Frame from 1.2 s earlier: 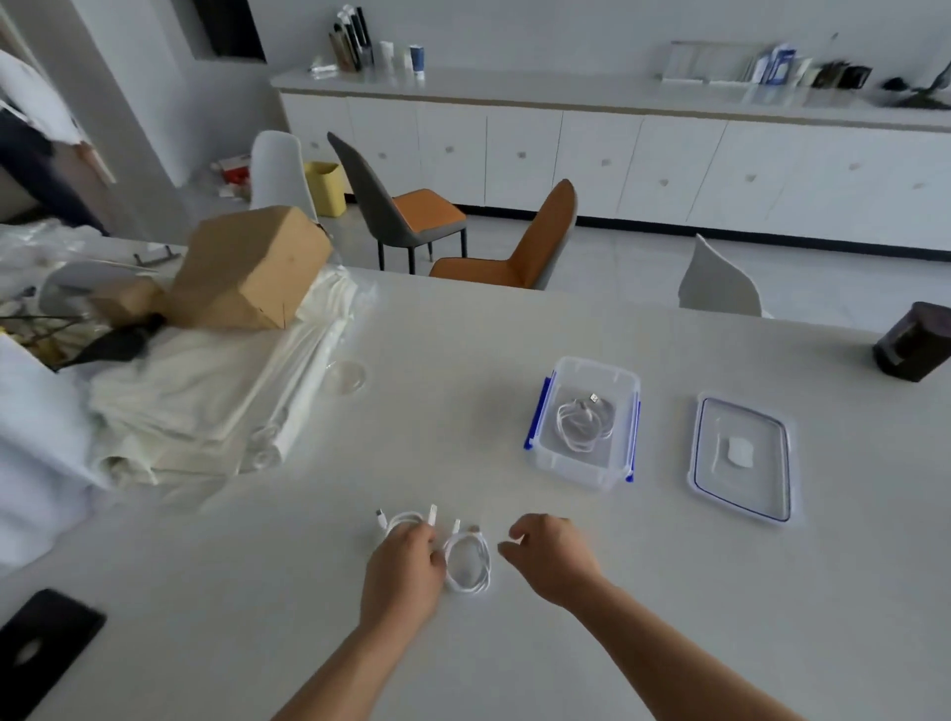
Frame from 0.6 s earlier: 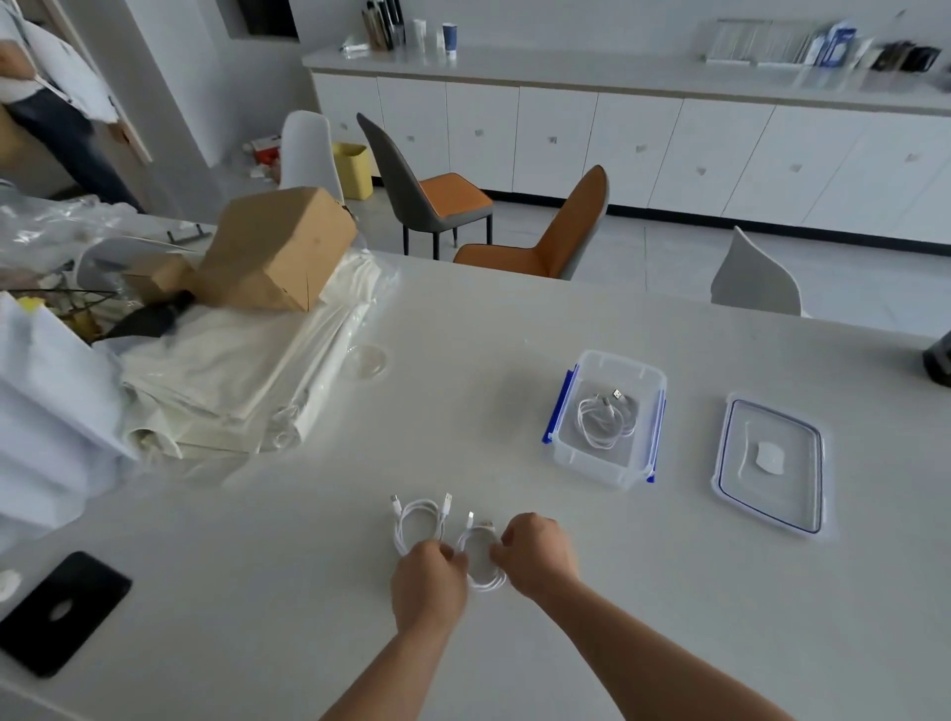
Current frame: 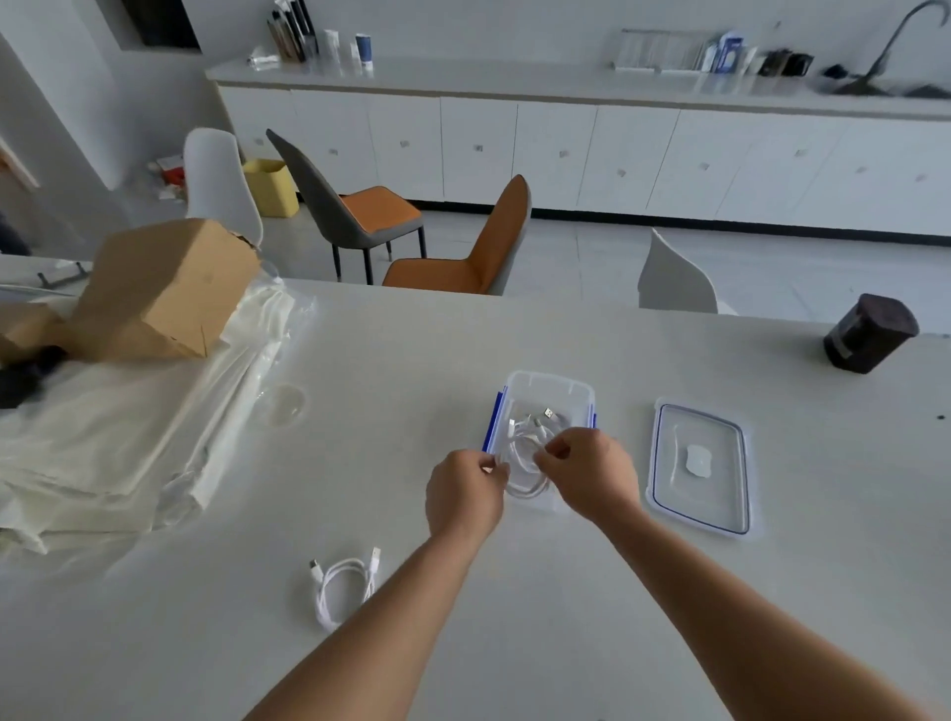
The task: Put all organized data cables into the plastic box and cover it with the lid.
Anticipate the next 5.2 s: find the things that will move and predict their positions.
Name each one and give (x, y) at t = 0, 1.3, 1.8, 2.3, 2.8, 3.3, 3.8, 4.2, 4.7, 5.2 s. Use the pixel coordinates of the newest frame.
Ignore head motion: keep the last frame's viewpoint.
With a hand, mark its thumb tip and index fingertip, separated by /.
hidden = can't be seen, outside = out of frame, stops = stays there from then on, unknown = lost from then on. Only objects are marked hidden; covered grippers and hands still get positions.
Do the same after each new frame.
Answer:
coiled white data cable: (526, 462) (539, 473) (541, 491) stops
coiled white data cable: (345, 589) (345, 589) (344, 593) (343, 596) (354, 587) (506, 466) (555, 433) (544, 437) stops
left hand: (508, 464)/(500, 486) (519, 473)/(522, 470) (381, 546)/(381, 536) (330, 584)/(303, 615) (334, 594)/(321, 616) (487, 471)/(477, 486) (541, 421)/(532, 443) (522, 441)/(520, 441) (492, 453)/(481, 450) (491, 458)/(484, 473)
right hand: (545, 457)/(555, 473) (554, 491)/(563, 485) (465, 530)/(461, 535) (350, 576)/(385, 589) (378, 577)/(381, 581) (528, 455)/(540, 456) (575, 416)/(576, 411) (559, 423)/(572, 429) (689, 478)/(684, 481) (746, 511)/(755, 526)

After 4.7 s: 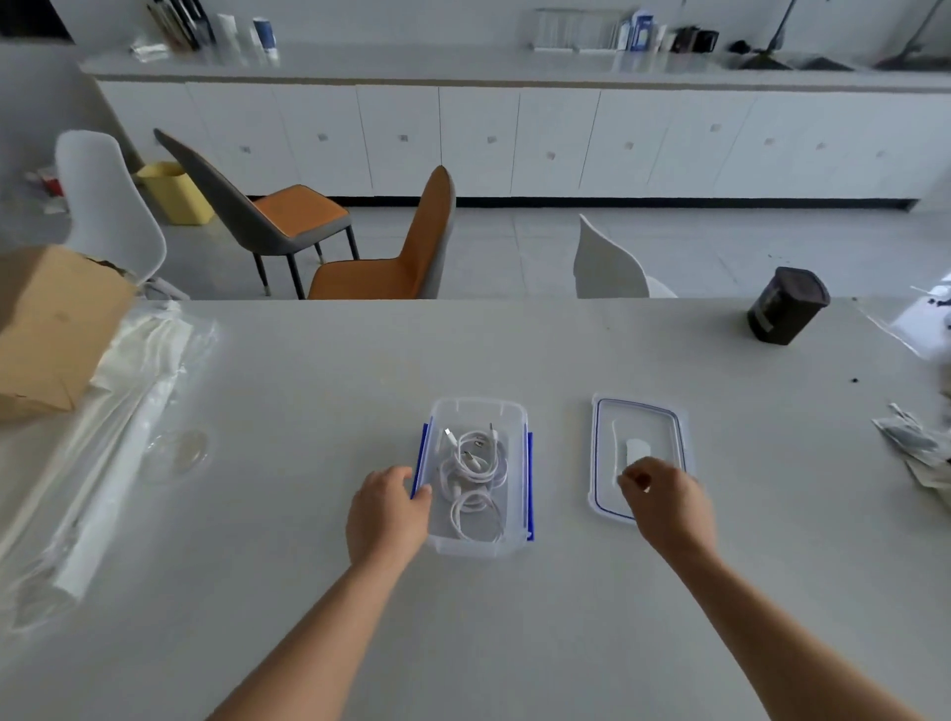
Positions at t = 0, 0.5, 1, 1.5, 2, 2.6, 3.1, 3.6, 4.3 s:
clear lid with blue seal: (639, 455) (639, 455) (636, 452) (573, 489) (516, 511) stops
clear plastic box with blue latches: (475, 476) (475, 476) (479, 481) (498, 528) (511, 524) stops
left hand: (420, 483)/(410, 479) (420, 488)/(415, 505) (420, 501)/(409, 521) (448, 560)/(424, 581) (446, 543)/(465, 559) (476, 536)/(454, 513) (474, 535)/(453, 508) (475, 539)/(463, 551) (461, 523)/(446, 540)
right hand: (628, 481)/(624, 485) (688, 504)/(697, 518) (688, 495)/(692, 493) (603, 498)/(612, 499) (452, 613)/(461, 584) (577, 511)/(567, 522) (558, 519)/(564, 533) (554, 523)/(564, 540) (557, 521)/(570, 540)

